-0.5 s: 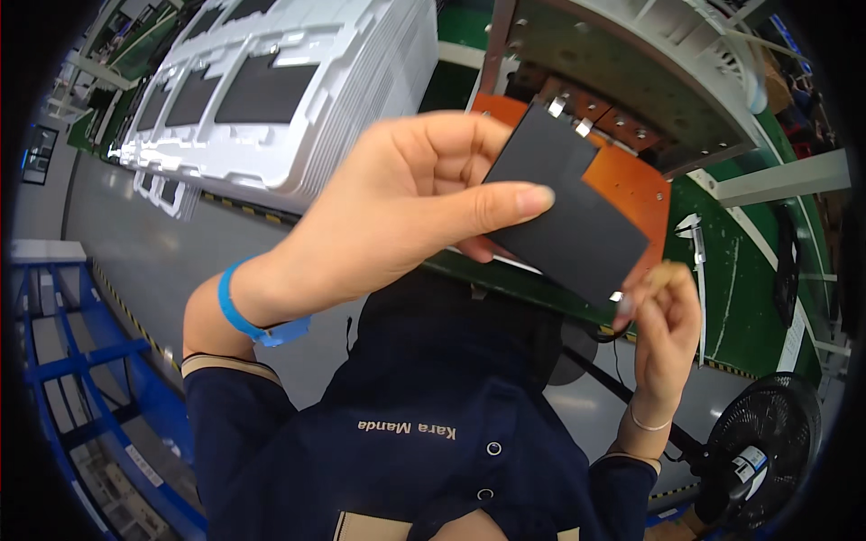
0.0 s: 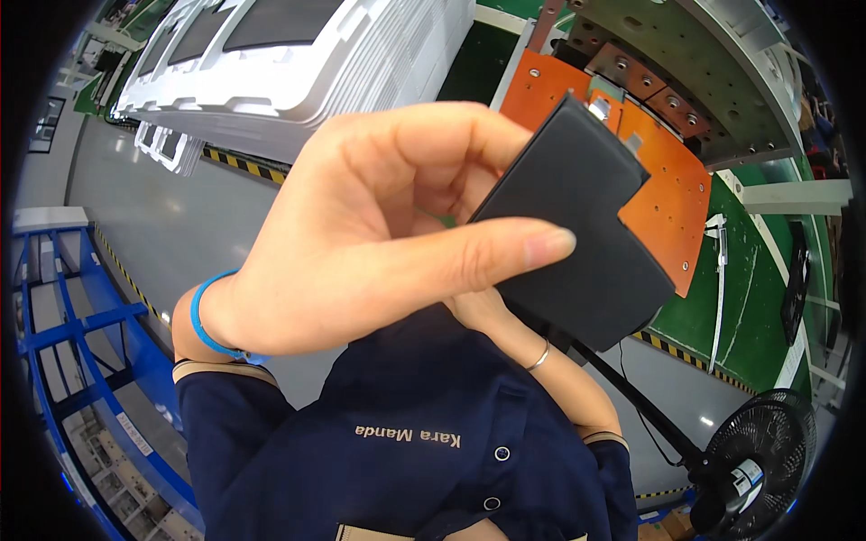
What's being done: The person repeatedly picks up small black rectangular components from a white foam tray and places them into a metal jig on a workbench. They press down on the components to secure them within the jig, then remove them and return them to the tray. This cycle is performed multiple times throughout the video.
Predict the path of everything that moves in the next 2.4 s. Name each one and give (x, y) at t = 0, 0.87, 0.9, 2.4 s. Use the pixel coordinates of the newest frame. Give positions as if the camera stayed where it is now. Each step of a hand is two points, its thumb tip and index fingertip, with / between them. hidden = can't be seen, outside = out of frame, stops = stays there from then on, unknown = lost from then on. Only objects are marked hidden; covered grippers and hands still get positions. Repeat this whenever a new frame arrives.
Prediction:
black flat L-shaped battery cell: (571, 227) (514, 331) (513, 333) (345, 309)
left hand: (555, 266)/(575, 190) (484, 373)/(491, 313) (483, 374)/(490, 314) (304, 324)/(291, 274)
right hand: (436, 303)/(434, 295) (441, 299)/(440, 290) (440, 299)/(439, 290) (712, 156)/(682, 160)

